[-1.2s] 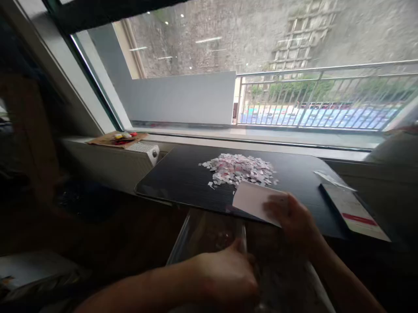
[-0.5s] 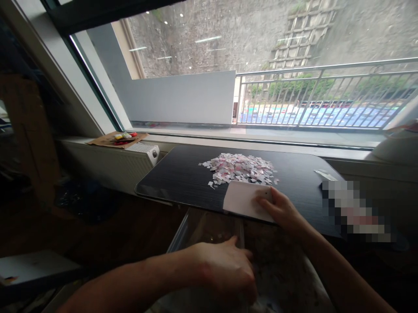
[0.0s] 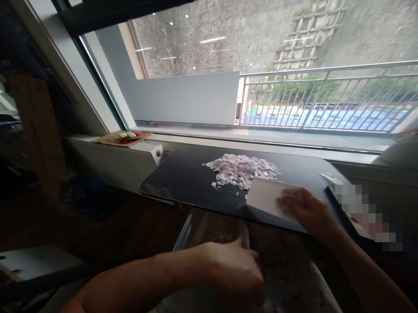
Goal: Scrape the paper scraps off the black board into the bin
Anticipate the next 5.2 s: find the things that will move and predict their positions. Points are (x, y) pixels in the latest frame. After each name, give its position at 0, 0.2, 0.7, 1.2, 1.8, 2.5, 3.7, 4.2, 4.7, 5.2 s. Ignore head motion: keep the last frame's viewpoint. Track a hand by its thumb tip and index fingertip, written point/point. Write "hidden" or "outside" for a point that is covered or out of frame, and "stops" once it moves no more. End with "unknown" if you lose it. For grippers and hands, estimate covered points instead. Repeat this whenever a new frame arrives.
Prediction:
pale pink plastic scraper: (272, 198) (264, 204) (263, 208) (263, 207) (256, 208) (251, 214) (247, 220) (273, 201) (288, 214) (287, 213)
clear plastic bin: (216, 238) (218, 238) (218, 239) (218, 240) (218, 239) (218, 239) (219, 240) (218, 241) (201, 240) (202, 239)
left hand: (241, 304)/(244, 306) (247, 303)/(247, 307) (248, 305)/(247, 308) (249, 305)/(247, 308) (245, 306)/(247, 306) (249, 304)/(252, 308) (248, 306)/(253, 309) (245, 308)/(246, 308) (224, 294)/(224, 295) (226, 298)/(225, 296)
right hand: (281, 197)/(282, 196) (272, 201)/(273, 201) (272, 207)/(273, 205) (272, 205)/(274, 204) (264, 207)/(267, 208) (262, 218)/(257, 216) (260, 223)/(256, 223) (283, 204)/(282, 200) (299, 213)/(299, 214) (294, 210)/(296, 211)

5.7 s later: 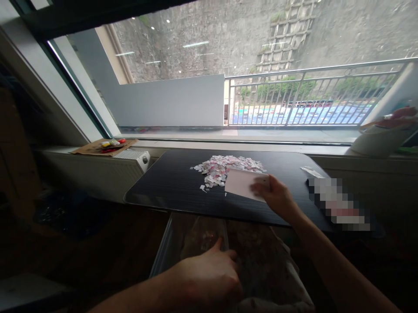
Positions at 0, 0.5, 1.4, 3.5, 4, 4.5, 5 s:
pale pink plastic scraper: (247, 184) (245, 194) (255, 203) (270, 180) (276, 187) (268, 198) (270, 189)
clear plastic bin: (195, 246) (194, 247) (193, 248) hidden (204, 244) (196, 244) (196, 244)
right hand: (250, 182)/(254, 183) (250, 191)/(254, 191) (257, 200)/(257, 195) (275, 182)/(278, 182) (284, 189)/(286, 188) (280, 194)/(278, 191) (280, 189)/(279, 186)

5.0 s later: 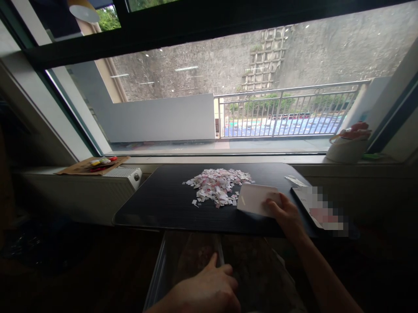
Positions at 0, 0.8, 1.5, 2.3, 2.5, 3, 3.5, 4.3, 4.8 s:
pale pink plastic scraper: (259, 200) (255, 201) (253, 203) (252, 208) (253, 208) (253, 208) (252, 211) stops
clear plastic bin: (189, 264) (190, 266) (189, 266) (189, 267) (189, 266) (189, 266) (189, 267) (207, 269) (217, 270)
right hand: (266, 199)/(266, 197) (266, 200)/(264, 199) (263, 201)/(262, 200) (263, 203)/(261, 203) (263, 204)/(262, 202) (264, 204)/(261, 203) (262, 204)/(259, 205) (263, 208)/(262, 208) (264, 210)/(263, 209)

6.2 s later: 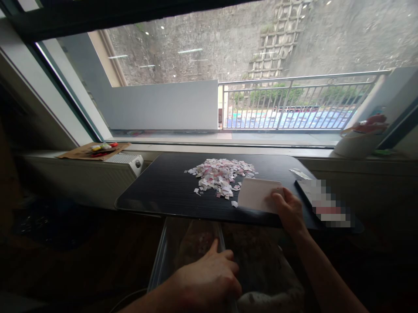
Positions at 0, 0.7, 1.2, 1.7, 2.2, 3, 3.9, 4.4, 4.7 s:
pale pink plastic scraper: (260, 196) (262, 202) (260, 195) (255, 196) (251, 201) (255, 194) (248, 199) (256, 196) (258, 202)
clear plastic bin: (191, 251) (191, 253) (191, 252) (191, 252) (190, 252) (192, 253) (209, 253) stops
left hand: (227, 306)/(222, 304) (227, 305)/(221, 304) (226, 305)/(221, 305) (225, 305)/(221, 303) (226, 305)/(221, 304) (227, 304)/(222, 305) outside (250, 312)/outside outside
right hand: (271, 193)/(269, 193) (274, 197)/(271, 197) (271, 195)/(268, 194) (265, 194)/(264, 195) (263, 196)/(261, 197) (265, 192)/(263, 192) (258, 196)/(258, 196) (267, 197)/(266, 198) (272, 199)/(272, 202)

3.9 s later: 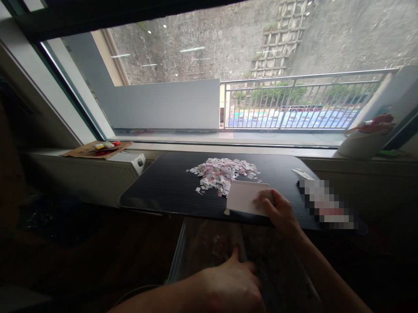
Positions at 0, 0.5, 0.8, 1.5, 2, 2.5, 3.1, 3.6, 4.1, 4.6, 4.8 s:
pale pink plastic scraper: (250, 198) (258, 196) (259, 202) (257, 201) (256, 204) (254, 185) (259, 195) (265, 199) (263, 207) (250, 193) (252, 194)
clear plastic bin: (210, 252) (211, 253) (211, 253) (204, 254) (204, 253) (202, 252) (195, 250) (195, 250) (194, 250) (197, 250) (200, 251)
left hand: outside (251, 311)/outside outside (240, 312)/outside (242, 308)/(236, 312) (240, 309)/(234, 312) (231, 305)/(228, 308) (232, 304)/(228, 307) (231, 305)/(226, 306) (236, 304)/(230, 308) (239, 304)/(234, 309)
right hand: (260, 196)/(260, 196) (269, 197)/(268, 198) (274, 199)/(274, 202) (270, 199)/(269, 201) (267, 204)/(266, 207) (261, 183)/(263, 185) (269, 192)/(268, 193) (277, 197)/(276, 200) (274, 201)/(272, 203) (261, 192)/(262, 196) (262, 193)/(261, 197)

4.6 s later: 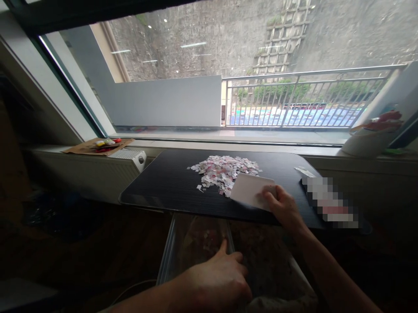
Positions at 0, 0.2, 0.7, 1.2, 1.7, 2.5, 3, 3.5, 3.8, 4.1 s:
pale pink plastic scraper: (252, 191) (253, 193) (242, 197) (239, 202) (252, 190) (264, 195) (275, 190) (278, 197) (271, 189) (258, 188)
larger white paper scrap: hidden hidden hidden hidden hidden (239, 201) (246, 192) (255, 209) stops
left hand: (237, 301)/(231, 305) (240, 301)/(235, 307) (242, 303)/(236, 307) (246, 301)/(240, 305) (241, 305)/(237, 305) (238, 305)/(235, 307) (238, 305)/(234, 307) (237, 306)/(233, 307) (240, 303)/(232, 308) (237, 303)/(233, 308)
right hand: (263, 190)/(264, 194) (264, 192)/(263, 195) (253, 197)/(254, 200) (250, 200)/(250, 203) (259, 189)/(261, 192) (273, 193)/(273, 197) (286, 189)/(286, 192) (291, 191)/(289, 195) (284, 187)/(286, 183) (258, 209)/(252, 206)

